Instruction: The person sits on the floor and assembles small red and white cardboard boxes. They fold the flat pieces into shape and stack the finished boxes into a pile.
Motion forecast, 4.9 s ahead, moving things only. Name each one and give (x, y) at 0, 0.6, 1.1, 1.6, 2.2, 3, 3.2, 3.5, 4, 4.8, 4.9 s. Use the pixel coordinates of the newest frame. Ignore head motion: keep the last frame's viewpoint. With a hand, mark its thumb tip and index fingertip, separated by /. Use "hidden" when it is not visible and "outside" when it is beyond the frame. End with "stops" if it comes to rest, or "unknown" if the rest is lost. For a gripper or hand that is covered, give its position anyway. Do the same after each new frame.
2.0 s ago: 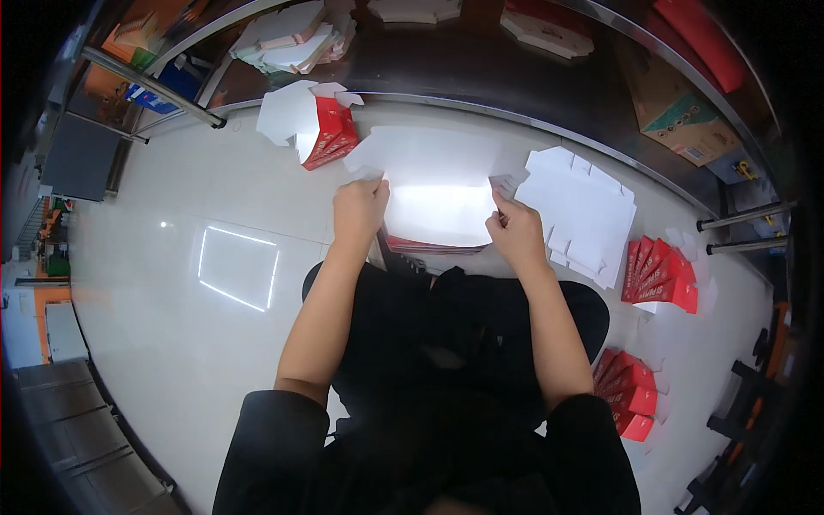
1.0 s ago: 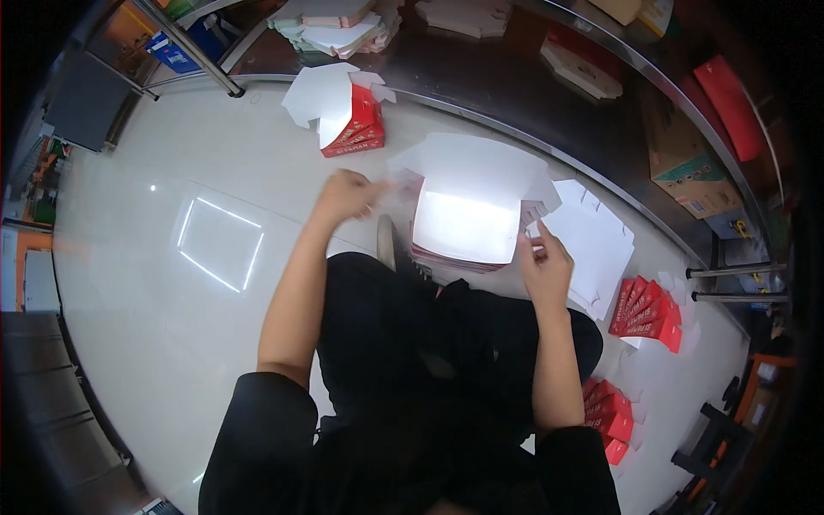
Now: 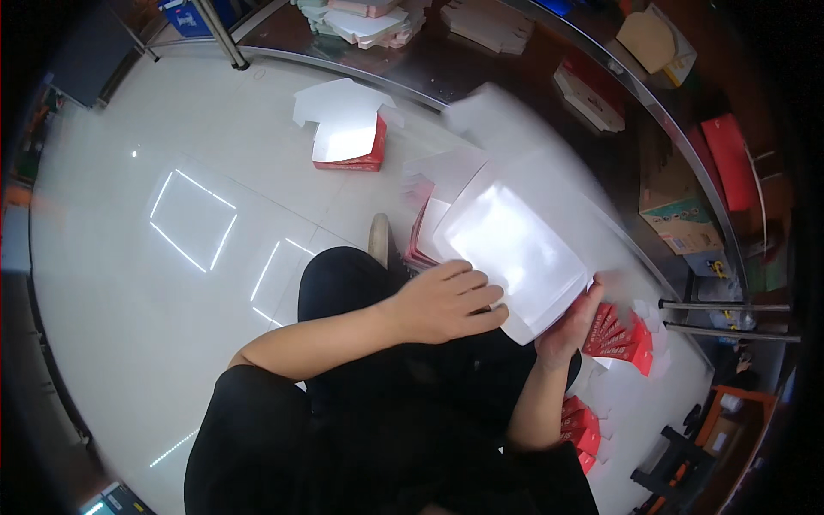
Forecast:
red and white cardboard box: (515, 234) (486, 221) (457, 210) (457, 205) (456, 218) (474, 222) (474, 222) (474, 222) (490, 220) stops
left hand: (480, 313)/(499, 303) (477, 288)/(487, 274) (519, 228)/(498, 226) (503, 218)/(493, 215) (511, 230)/(498, 223) (293, 414)/(301, 411) (292, 413)/(300, 410) (289, 414)/(300, 411) (427, 202)/(419, 211) (410, 216)/(401, 210) (376, 177)/(367, 166)
right hand: (570, 297)/(589, 256) (538, 243)/(533, 231) (511, 258)/(515, 251) (503, 282)/(510, 277) (509, 284)/(516, 283) (526, 277)/(529, 273) (526, 277)/(530, 271) (532, 274)/(534, 268) (529, 236)/(531, 235) (529, 242)/(537, 240) (540, 256)/(545, 245)

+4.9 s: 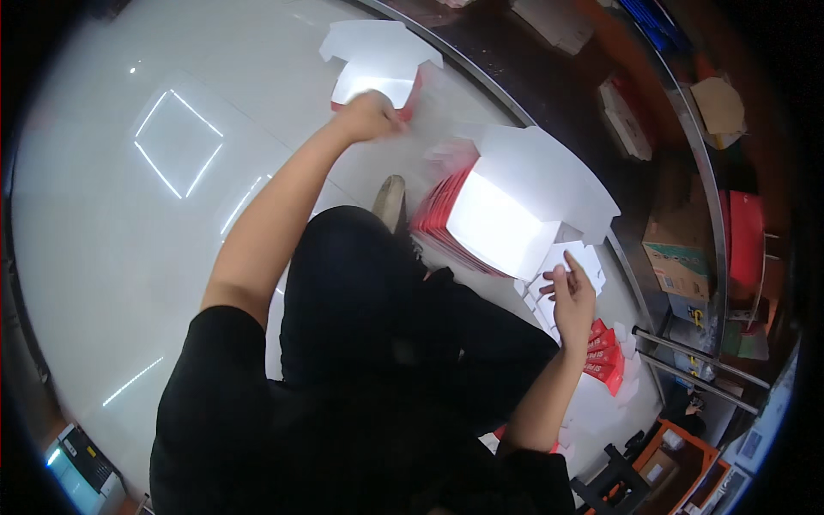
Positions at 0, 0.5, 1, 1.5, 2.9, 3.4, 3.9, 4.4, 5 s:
red and white cardboard box: (377, 75) (390, 28) (601, 244) (597, 244) (537, 199) (524, 199) (505, 194) (499, 200) (509, 203)
left hand: (406, 135)/(395, 120) (391, 86)/(410, 76) (505, 288)/(527, 274) (465, 147)/(468, 128) (473, 137)/(469, 128) (423, 112)/(420, 86) (543, 234)/(532, 219) (535, 231)/(531, 218) (549, 242)/(525, 220)
right hand: (558, 266)/(561, 254) (573, 312)/(583, 289) (622, 306)/(633, 284) (612, 301)/(617, 278) (577, 237)/(572, 231) (560, 260)/(556, 242) (537, 272)/(552, 258) (517, 291)/(522, 285) (523, 282)/(530, 271)

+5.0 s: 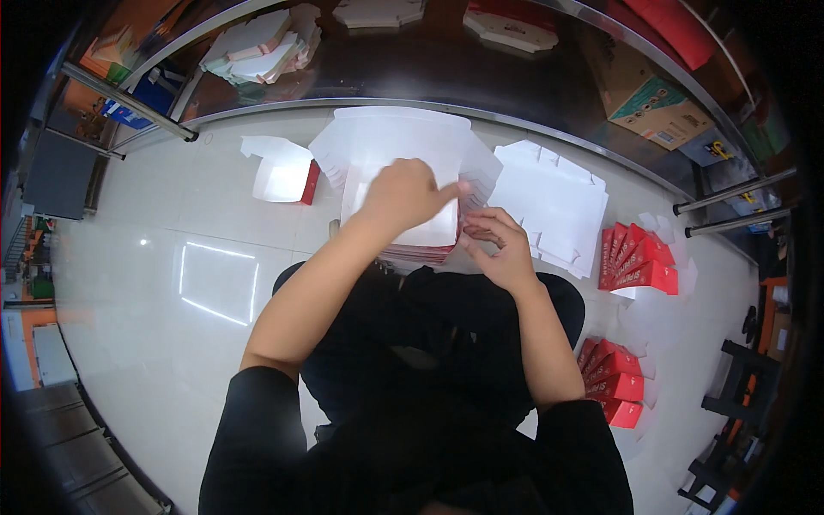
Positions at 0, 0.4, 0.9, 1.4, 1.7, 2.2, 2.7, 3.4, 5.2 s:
red and white cardboard box: (403, 184) (404, 192) (414, 198) (414, 197) (414, 197) (414, 197) hidden hidden hidden
red and white cardboard box: (285, 173) (285, 173) (285, 173) (285, 173) (285, 175) (363, 246) (415, 184) (389, 192) (400, 189)
left hand: (453, 190)/(425, 188) (357, 189)/(342, 182) (366, 194)/(353, 196) (314, 173)/(314, 192) (292, 206)/(288, 199) (386, 315)/(387, 304) (327, 185)/(331, 193) (341, 192)/(327, 196) (356, 178)/(345, 166)
right hand: (463, 239)/(465, 225) (460, 215)/(465, 219) (456, 219)/(465, 215) (481, 203)/(482, 208) (510, 226)/(508, 226) (449, 257)/(483, 199) (467, 178)/(481, 169) (453, 217)/(455, 204) (451, 239)/(462, 238)

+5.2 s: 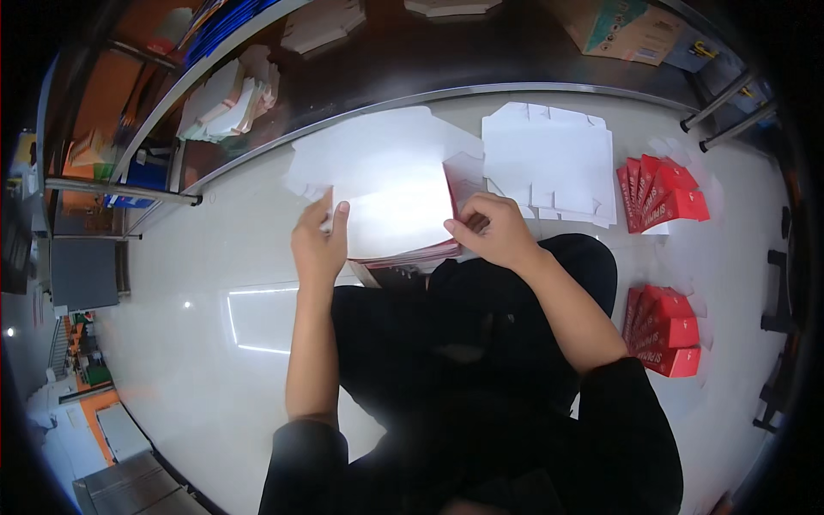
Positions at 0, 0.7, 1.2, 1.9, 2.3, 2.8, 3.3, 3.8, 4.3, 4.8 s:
red and white cardboard box: (681, 360) (681, 360) (679, 363) (465, 191) (394, 170) (379, 176) (374, 192) (367, 185) (378, 185) (377, 189)
left hand: (343, 200)/(332, 191) (348, 224)/(333, 210) (320, 214)/(307, 199) (408, 249)/(378, 195) (337, 214)/(339, 206) (331, 212)/(330, 205) (377, 187)/(363, 193) (420, 166)/(406, 184) (421, 169)/(414, 183) (432, 167)/(416, 174)
right hand: (454, 229)/(465, 225) (570, 198)/(575, 190) (666, 361)/(667, 371) (460, 287)/(445, 274) (489, 211)/(499, 174) (461, 195)/(458, 176) (448, 214)/(441, 191) (450, 219)/(447, 206) (454, 224)/(454, 218) (463, 228)/(457, 225)

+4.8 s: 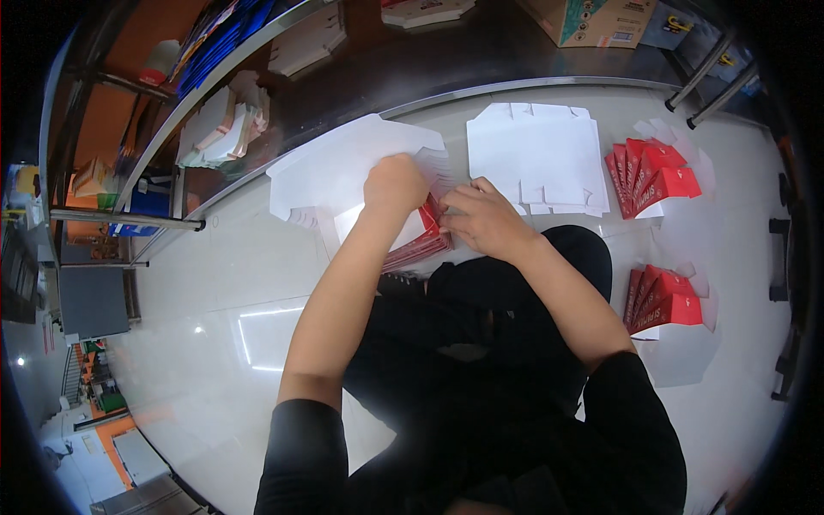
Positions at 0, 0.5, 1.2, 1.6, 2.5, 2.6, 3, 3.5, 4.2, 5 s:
red and white cardboard box: (680, 314) (680, 314) (680, 314) (685, 313) (392, 175) (380, 186) (368, 187) (355, 185) (367, 205) (359, 195)
left hand: (421, 175)/(406, 183) (331, 220)/(317, 209) (310, 227)/(303, 227) (314, 185)/(300, 172) (348, 219)/(346, 219) (341, 224)/(339, 229) (331, 229)/(330, 234) (321, 229)/(320, 234) (426, 181)/(410, 198) (411, 172)/(397, 178)
right hand: (454, 231)/(448, 228) (431, 246)/(416, 208) (546, 264)/(576, 240) (679, 314)/(675, 316) (404, 251)/(378, 248) (414, 238)/(391, 228) (443, 179)/(433, 167) (430, 195)/(421, 177) (450, 253)/(438, 229) (440, 241)/(438, 236)

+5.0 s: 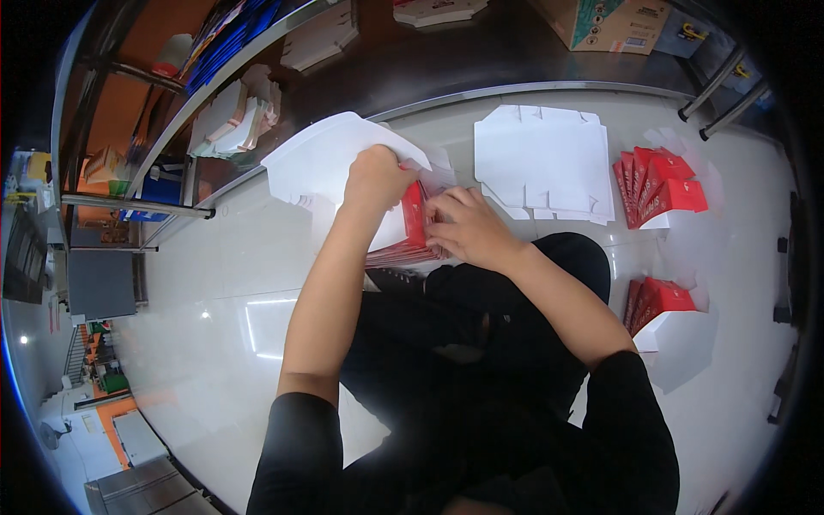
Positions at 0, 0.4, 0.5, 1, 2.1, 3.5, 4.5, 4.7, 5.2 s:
red and white cardboard box: (671, 319) (671, 319) (671, 319) (671, 319) (417, 212) (353, 195) (355, 188) stops
left hand: (411, 173)/(397, 178) (421, 188)/(400, 201) (397, 187)/(376, 208) (324, 218)/(318, 218) (374, 249)/(355, 208) (345, 186)/(329, 191) (404, 172)/(390, 171) (410, 170)/(394, 173) (316, 217)/(293, 205)
right hand: (435, 243)/(434, 237) (437, 247)/(433, 234) (439, 250)/(429, 230) (434, 247)/(418, 226) (435, 292)/(410, 276) (415, 214)/(411, 190) (432, 231)/(429, 223) (431, 233)/(428, 224) (634, 300)/(652, 298)

